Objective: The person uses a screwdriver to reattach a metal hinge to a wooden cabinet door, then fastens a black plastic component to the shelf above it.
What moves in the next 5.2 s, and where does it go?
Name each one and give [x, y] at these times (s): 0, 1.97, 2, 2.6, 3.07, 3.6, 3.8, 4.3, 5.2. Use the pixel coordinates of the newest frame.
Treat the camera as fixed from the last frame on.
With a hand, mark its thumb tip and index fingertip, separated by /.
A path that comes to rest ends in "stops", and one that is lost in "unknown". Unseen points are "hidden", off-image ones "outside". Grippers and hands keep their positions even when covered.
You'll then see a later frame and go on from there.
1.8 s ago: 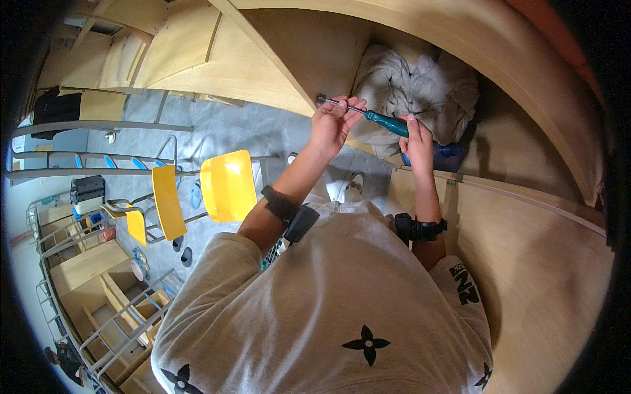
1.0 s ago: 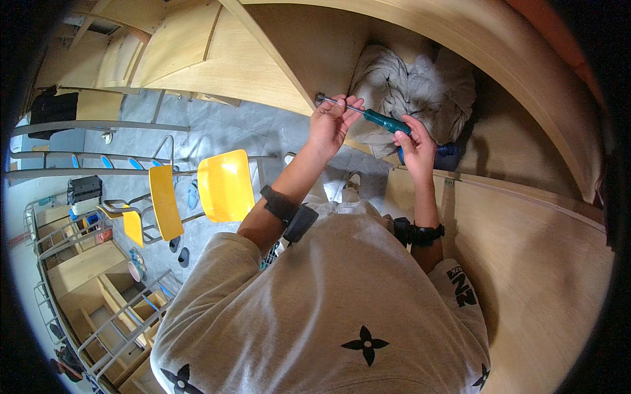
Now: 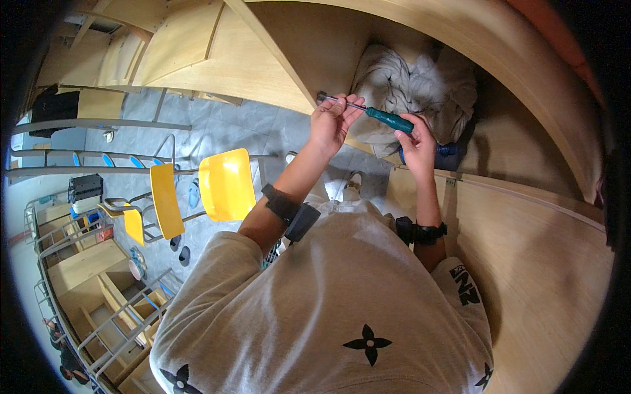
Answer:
green-handled screwdriver: [372, 112] [372, 114] [372, 113] [372, 113] [372, 113] [374, 116] [379, 140] [398, 155] [386, 162]
right hand: [397, 130]/[404, 113] [406, 114]/[401, 111] [406, 113]/[401, 112] [399, 127]/[404, 112] [406, 114]/[398, 115] [393, 132]/[395, 117] [392, 152]/[392, 136] [389, 169]/[399, 166] [377, 174]/[389, 174]

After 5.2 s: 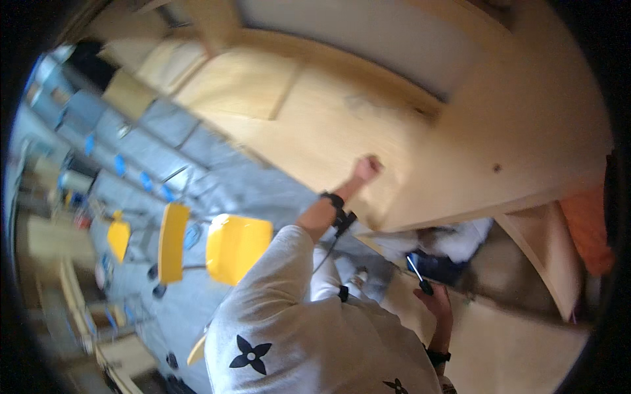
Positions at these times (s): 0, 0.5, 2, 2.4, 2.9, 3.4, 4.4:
green-handled screwdriver: [421, 280] [363, 265] [362, 287] [378, 298] [405, 300] [406, 293] [409, 280]
left hand: [372, 166]/[372, 165] [321, 250]/[324, 250] [331, 251]/[333, 256] [338, 255]/[341, 257] [379, 236]/[371, 232] [396, 224]/[392, 215] [406, 228]/[401, 215]
right hand: [412, 289]/[420, 289] [366, 267]/[373, 272] [356, 284]/[345, 259] [357, 276]/[347, 258] [402, 276]/[400, 256] unknown

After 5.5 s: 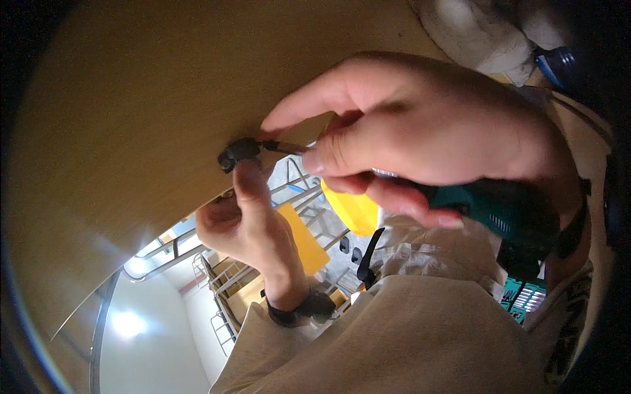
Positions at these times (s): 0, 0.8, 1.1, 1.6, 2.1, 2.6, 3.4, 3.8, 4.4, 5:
green-handled screwdriver: [426, 192] [427, 115] [407, 117] [389, 79] [410, 85] [397, 87] [392, 83] [399, 81] [393, 81] [401, 75]
small dark screw: [266, 145] [284, 115] hidden hidden hidden hidden hidden hidden hidden hidden
left hand: [236, 164]/[224, 152] [317, 162]/[343, 146] [290, 112]/[324, 87] [309, 87]/[315, 80] [301, 104]/[305, 79] [301, 106]/[302, 82] [301, 106]/[302, 96] [297, 105]/[300, 89] [301, 105]/[301, 95] [305, 104]/[306, 90]
right hand: [343, 167]/[309, 154] [334, 120]/[324, 102] [306, 116]/[310, 129] [522, 101]/[496, 35] [511, 49]/[496, 53] [514, 115]/[494, 50] [495, 100]/[480, 59] [497, 81]/[481, 36] [477, 95]/[459, 47] [478, 54]/[471, 46]

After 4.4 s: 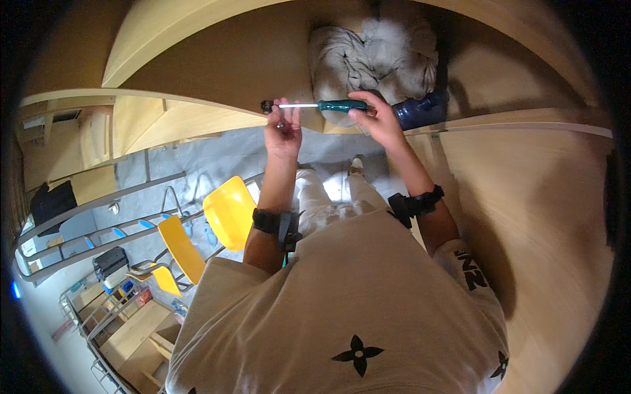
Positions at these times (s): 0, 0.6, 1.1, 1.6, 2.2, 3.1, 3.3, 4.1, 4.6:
right hand: [353, 111]/[351, 98] [356, 100]/[354, 99] [357, 107]/[353, 91] [357, 102]/[355, 95] [354, 104]/[352, 94] [346, 104]/[345, 94] [348, 112]/[344, 95] [348, 111]/[344, 95] [348, 105]/[339, 107]

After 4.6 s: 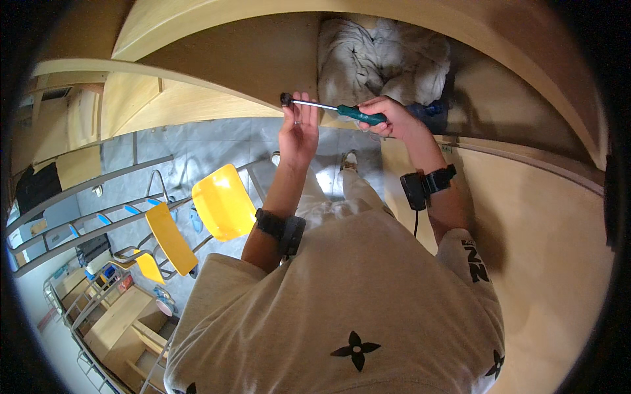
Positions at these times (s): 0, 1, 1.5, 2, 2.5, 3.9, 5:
green-handled screwdriver: [343, 110] [342, 106] [339, 106] [345, 114] [345, 107] [346, 100] [339, 94]
left hand: [283, 108]/[293, 97] [281, 106]/[289, 96] [281, 109]/[291, 101] [300, 110]/[282, 119] [295, 107]/[278, 108] [293, 105]/[283, 98] [300, 103]/[282, 99]
right hand: [364, 108]/[353, 108] [367, 99]/[358, 102] [354, 116]/[353, 98] [359, 119]/[361, 118] [356, 110]/[355, 101] [357, 100]/[359, 90] [359, 103]/[353, 89]

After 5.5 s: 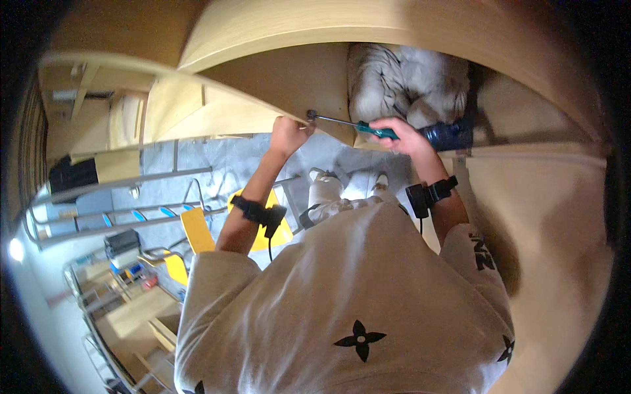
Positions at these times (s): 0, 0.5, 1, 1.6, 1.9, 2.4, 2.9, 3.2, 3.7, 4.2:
left hand: [317, 125]/[313, 115] [340, 129]/[349, 126] [314, 128]/[323, 125] [324, 118]/[332, 110] [323, 119]/[332, 109] [322, 120]/[331, 119] [315, 124]/[311, 134] [314, 122]/[311, 132] [314, 121]/[304, 117] [311, 120]/[308, 114]
right hand: [375, 129]/[374, 137] [378, 106]/[378, 110] [397, 118]/[392, 118] [388, 139]/[387, 134] [390, 123]/[386, 125] [387, 130]/[386, 116] [389, 116]/[386, 116] [385, 130]/[387, 116] [388, 131]/[387, 115] [383, 144]/[382, 128]

